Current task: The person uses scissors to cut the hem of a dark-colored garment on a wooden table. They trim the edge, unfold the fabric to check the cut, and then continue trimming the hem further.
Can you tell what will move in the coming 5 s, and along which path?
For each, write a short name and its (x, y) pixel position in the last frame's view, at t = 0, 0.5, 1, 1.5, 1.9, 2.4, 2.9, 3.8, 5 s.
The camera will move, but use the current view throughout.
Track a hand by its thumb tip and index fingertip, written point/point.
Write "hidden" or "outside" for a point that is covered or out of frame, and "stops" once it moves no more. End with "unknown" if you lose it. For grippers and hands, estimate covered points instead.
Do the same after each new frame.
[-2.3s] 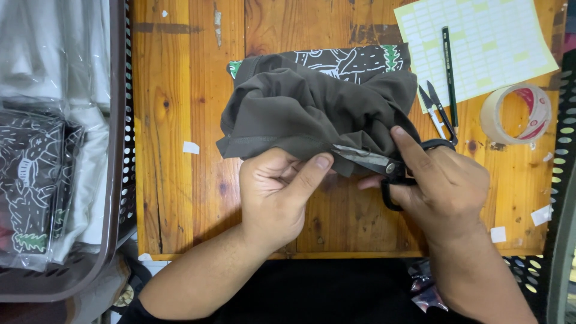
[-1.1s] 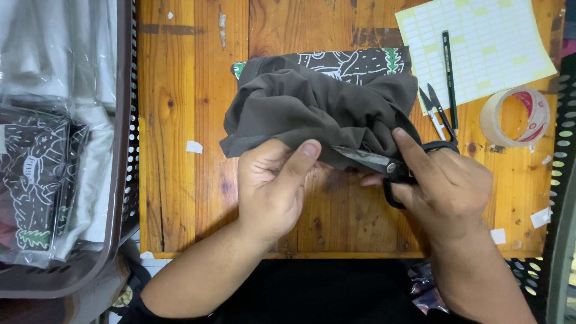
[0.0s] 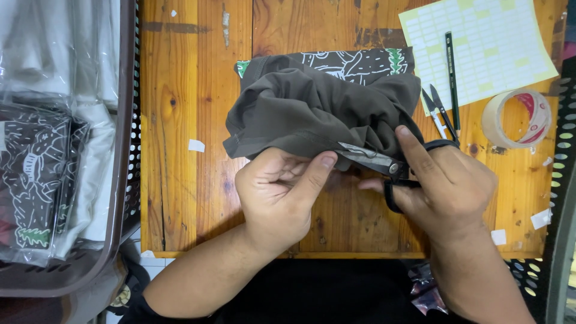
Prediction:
left hand: (328, 159)/(321, 162) (331, 159)/(321, 170) (332, 159)/(326, 158) (331, 158)/(321, 169) (331, 159)/(325, 161) (333, 161)/(327, 160) (320, 152)/(317, 150) (329, 160)/(325, 162) (329, 160)/(326, 157)
right hand: (356, 181)/(403, 129) (358, 174)/(402, 128) (358, 177)/(400, 130) (358, 177)/(400, 130) (359, 179)/(401, 131) (373, 168)/(403, 130) (358, 181)/(400, 128) (352, 185)/(395, 129) (359, 178)/(400, 132)

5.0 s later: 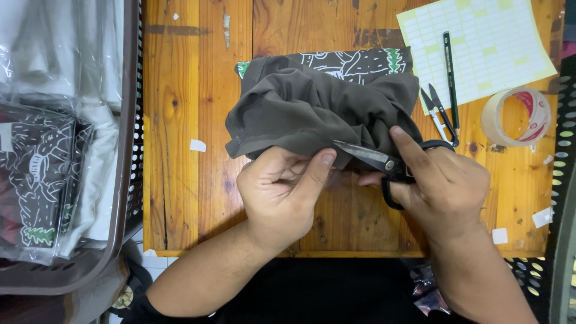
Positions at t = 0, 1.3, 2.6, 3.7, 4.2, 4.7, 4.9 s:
left hand: (327, 157)/(324, 154) (329, 161)/(324, 163) (330, 157)/(324, 164) (308, 140)/(315, 152) (312, 154)/(309, 176) (315, 156)/(310, 179) (317, 159)/(317, 171)
right hand: (358, 176)/(397, 129) (349, 180)/(392, 127) (353, 177)/(393, 130) (354, 178)/(396, 130) (349, 181)/(394, 126) stops

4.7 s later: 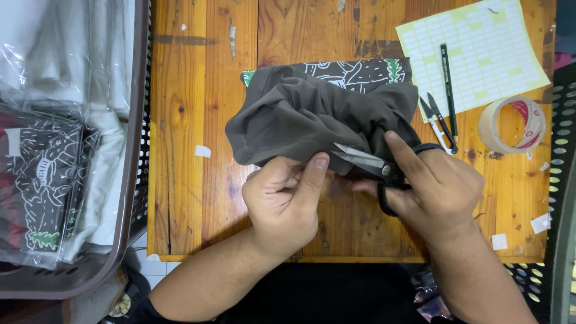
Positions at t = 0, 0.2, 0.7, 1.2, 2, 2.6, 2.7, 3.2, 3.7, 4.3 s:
left hand: (320, 161)/(314, 184) (321, 163)/(322, 175) (322, 162)/(323, 172) (324, 162)/(323, 173) (319, 157)/(319, 162) (325, 164)/(320, 170) (327, 165)/(322, 173) stops
right hand: (349, 186)/(391, 133) (350, 182)/(391, 134) (351, 184)/(391, 134) (356, 180)/(393, 135) (362, 176)/(398, 135) (350, 186)/(392, 133) (350, 186)/(393, 133) (351, 183)/(392, 133) (355, 176)/(391, 136) (354, 175)/(391, 135)

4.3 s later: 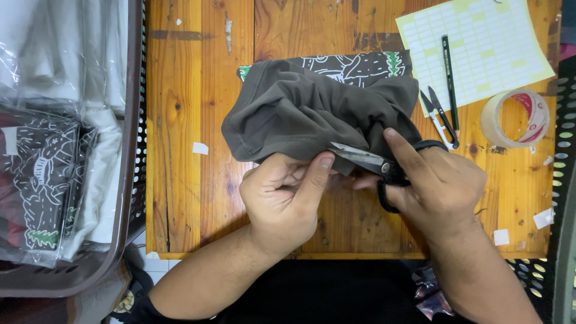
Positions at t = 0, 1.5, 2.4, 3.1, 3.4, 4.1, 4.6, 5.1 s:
dark gray printed T-shirt: (321, 109) (319, 108) (320, 109) (321, 109) (321, 109) (329, 109) (328, 115) (328, 120)
large black-handled scissors: (388, 167) (388, 168) (391, 168) (392, 168) (393, 168) (446, 135) (459, 174) (468, 183)
left hand: (325, 161)/(322, 170) (318, 156)/(313, 175) (328, 162)/(316, 183) (328, 162)/(319, 177) (330, 163)/(321, 179) (302, 139)/(303, 129) (303, 136)/(276, 102) (305, 141)/(278, 97)
right hand: (353, 171)/(390, 130) (348, 183)/(391, 128) (355, 173)/(394, 129) (354, 178)/(396, 129) (356, 181)/(396, 129) (412, 152)/(445, 109) (445, 195)/(472, 171) (403, 168)/(419, 143)

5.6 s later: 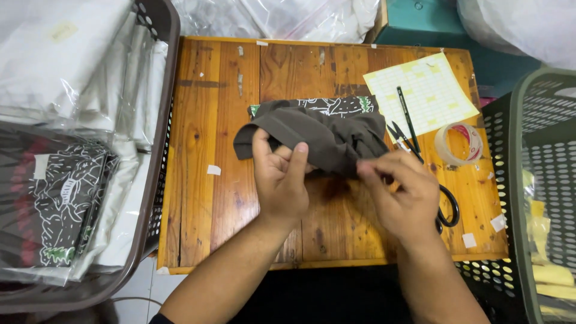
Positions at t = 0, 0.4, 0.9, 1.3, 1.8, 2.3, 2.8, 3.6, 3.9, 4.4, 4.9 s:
dark gray printed T-shirt: (313, 135) (318, 135) (318, 141) (320, 144) (333, 144) (321, 148) (325, 158) (338, 161) (336, 159) (339, 158) (325, 151)
left hand: (302, 144)/(274, 116) (277, 132)/(252, 116) (224, 126)/(213, 129) (209, 118)/(203, 113) (321, 197)/(317, 203) (311, 178)/(316, 174) (268, 172)/(264, 158) (272, 181)/(279, 165) (309, 195)/(296, 172) (364, 211)/(373, 207) (278, 186)/(269, 162)
right hand: (356, 166)/(358, 165) (362, 203)/(380, 194) (392, 163)/(391, 165) (423, 154)/(415, 152) (413, 152)/(411, 146) (386, 176)/(389, 149) (407, 172)/(404, 153) (430, 165)/(430, 152) (425, 183)/(439, 151) (429, 199)/(444, 153) (402, 190)/(408, 168)

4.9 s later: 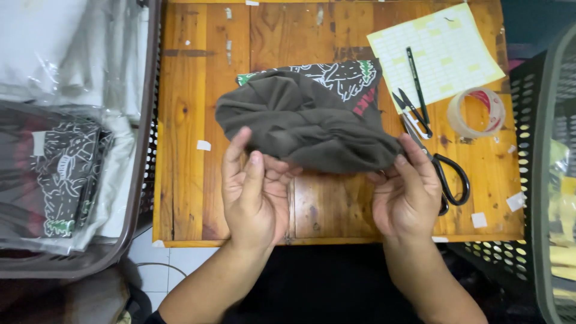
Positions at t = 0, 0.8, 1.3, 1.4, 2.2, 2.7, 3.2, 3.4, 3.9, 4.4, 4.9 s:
dark gray printed T-shirt: (311, 120) (311, 136) (301, 137) (301, 137) (295, 131) (286, 119) (272, 132) (285, 136) (290, 132) (292, 127) (289, 122)
left hand: (255, 158)/(247, 133) (314, 169)/(319, 141) (300, 193)/(262, 150) (300, 186)/(266, 142) (247, 210)/(238, 159) (194, 129)/(205, 104) (189, 138)/(201, 103) (200, 101)/(230, 65) (219, 151)/(243, 121) (214, 96)/(243, 77) (173, 122)/(217, 108)
right hand: (399, 163)/(407, 138) (368, 194)/(380, 135) (368, 132)/(380, 100) (356, 138)/(363, 101) (308, 166)/(296, 157) (346, 175)/(357, 171) (327, 162)/(331, 141) (324, 174)/(334, 150) (333, 128)/(337, 94) (330, 167)/(361, 152) (425, 92)/(420, 79)

